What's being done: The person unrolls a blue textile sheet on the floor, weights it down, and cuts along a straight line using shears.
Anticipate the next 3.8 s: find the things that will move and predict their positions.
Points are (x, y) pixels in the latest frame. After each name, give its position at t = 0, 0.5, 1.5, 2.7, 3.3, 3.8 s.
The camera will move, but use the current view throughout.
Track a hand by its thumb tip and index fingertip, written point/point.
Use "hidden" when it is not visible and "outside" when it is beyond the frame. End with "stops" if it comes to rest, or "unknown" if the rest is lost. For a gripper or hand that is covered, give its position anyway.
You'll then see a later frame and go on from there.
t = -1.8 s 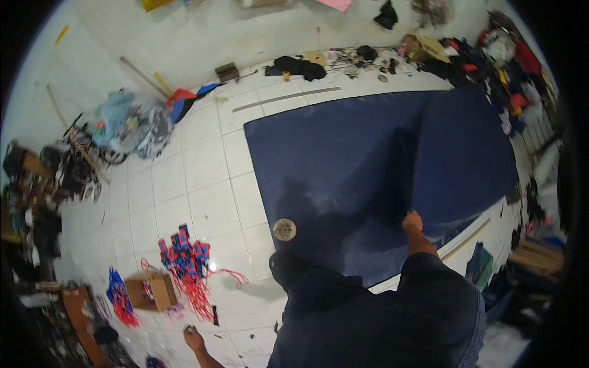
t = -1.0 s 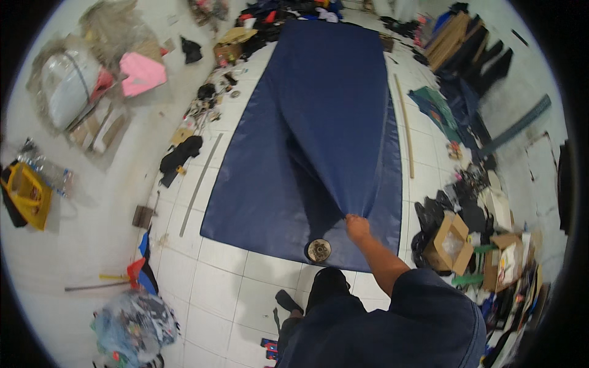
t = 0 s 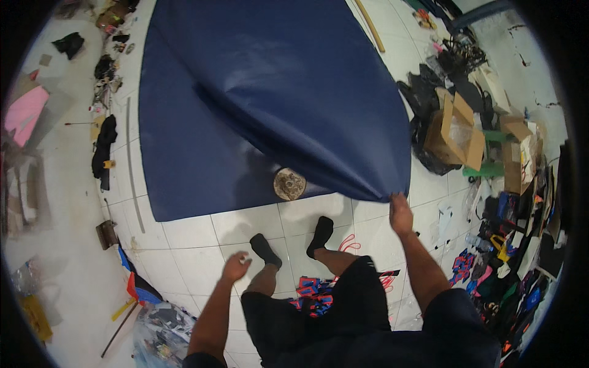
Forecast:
long blue textile sheet on a roll: (294, 83) (290, 96) (261, 92) (243, 126) (246, 102) (255, 92)
left hand: (253, 259)/(248, 250) (259, 130)/(268, 115) (212, 190)/(200, 187) (192, 221)/(191, 216) (186, 191)/(186, 190) (211, 183)/(214, 182)
right hand: (393, 205)/(393, 198) (358, 181)/(358, 173) (378, 173)/(380, 166) (387, 182)/(389, 175) (355, 164)/(353, 155) (300, 184)/(304, 174)

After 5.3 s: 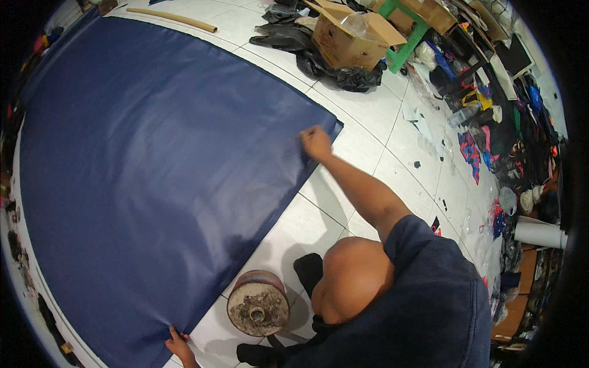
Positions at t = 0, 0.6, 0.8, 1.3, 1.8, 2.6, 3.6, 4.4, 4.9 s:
long blue textile sheet on a roll: (156, 170) (160, 154) (157, 158) (163, 188) (155, 228) (107, 285) (139, 260) (80, 134) (80, 134)
round concrete-filled can weight: (258, 305) (258, 305) (258, 305) (258, 305) (258, 305) (258, 305) (258, 305) (252, 311) (209, 289)
left hand: (168, 328)/(174, 338) (169, 332)/(177, 338) (171, 335)/(178, 340) (170, 335)/(178, 343) (174, 328)/(184, 335) outside (193, 329)/(184, 322) (193, 330)/(180, 321) (193, 331)/(177, 316)
right hand: (293, 135)/(304, 134) (327, 126)/(337, 120) (327, 125)/(333, 122) (324, 125)/(332, 121) (263, 235)/(251, 227) (272, 224)/(256, 214) (267, 227)/(255, 219) (275, 315)/(259, 306) (219, 288)/(220, 269)

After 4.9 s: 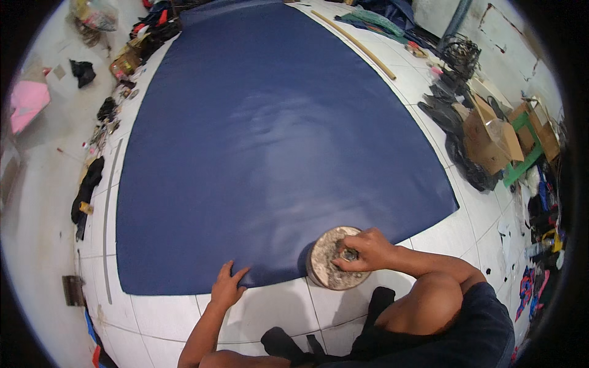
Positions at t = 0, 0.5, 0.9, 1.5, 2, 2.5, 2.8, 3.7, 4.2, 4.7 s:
round concrete-filled can weight: (338, 259) (330, 229) stops
left hand: (247, 290)/(247, 270) (249, 296)/(245, 278) (342, 281)/(319, 273) (306, 118)/(288, 145) outside (318, 14)/(310, 23) outside outside outside outside
right hand: (339, 265)/(350, 253) (329, 243)/(326, 224) (469, 295)/(469, 292) (516, 140)/(517, 153) (477, 74)/(483, 85) (425, 5)/(428, 10) (415, 12)/(419, 16) outside outside outside

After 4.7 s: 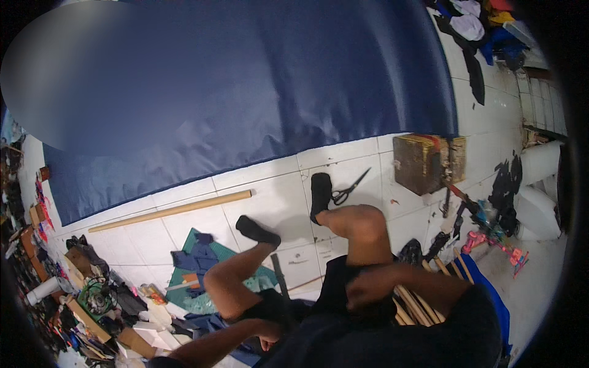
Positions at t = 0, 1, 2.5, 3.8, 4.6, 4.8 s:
long cardboard tube: (170, 212) (170, 212) (167, 100) (184, 77) (195, 201) (197, 205)
left hand: (281, 336)/(285, 334) (220, 160)/(204, 160) (204, 153)/(186, 157) (202, 166)/(185, 175) (197, 194)/(190, 208) (192, 189)/(179, 197)
right hand: (348, 299)/(352, 291) (296, 154)/(295, 138) (242, 103)/(235, 91) (271, 113)/(270, 98) (280, 178)/(273, 171) (306, 169)/(306, 164)

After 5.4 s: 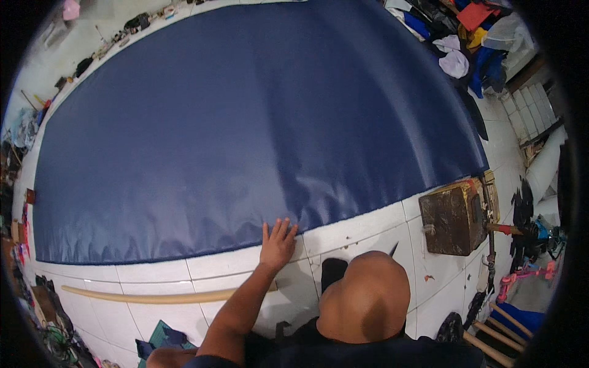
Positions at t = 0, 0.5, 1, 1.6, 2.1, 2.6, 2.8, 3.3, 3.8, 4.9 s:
large black shears: (393, 250) (395, 252) (327, 254) (308, 259) (305, 257) (304, 251) (303, 245) (292, 201) (278, 152) (260, 91)
left hand: (294, 241)/(295, 226) (292, 240)/(294, 232) (292, 236)/(292, 231) (291, 237)/(292, 230) (292, 237)/(293, 231) (292, 239)/(293, 232) (291, 242)/(293, 233) (289, 249)/(292, 235) (292, 256)/(293, 237) (264, 121)/(248, 108)
right hand: (340, 297)/(341, 297) (342, 305)/(344, 306) (345, 316)/(348, 318) (332, 320)/(337, 325) (327, 320)/(332, 327) (326, 314)/(333, 322) (317, 297)/(323, 305) (287, 213)/(292, 228) (272, 162)/(281, 180) (255, 95)/(259, 109)

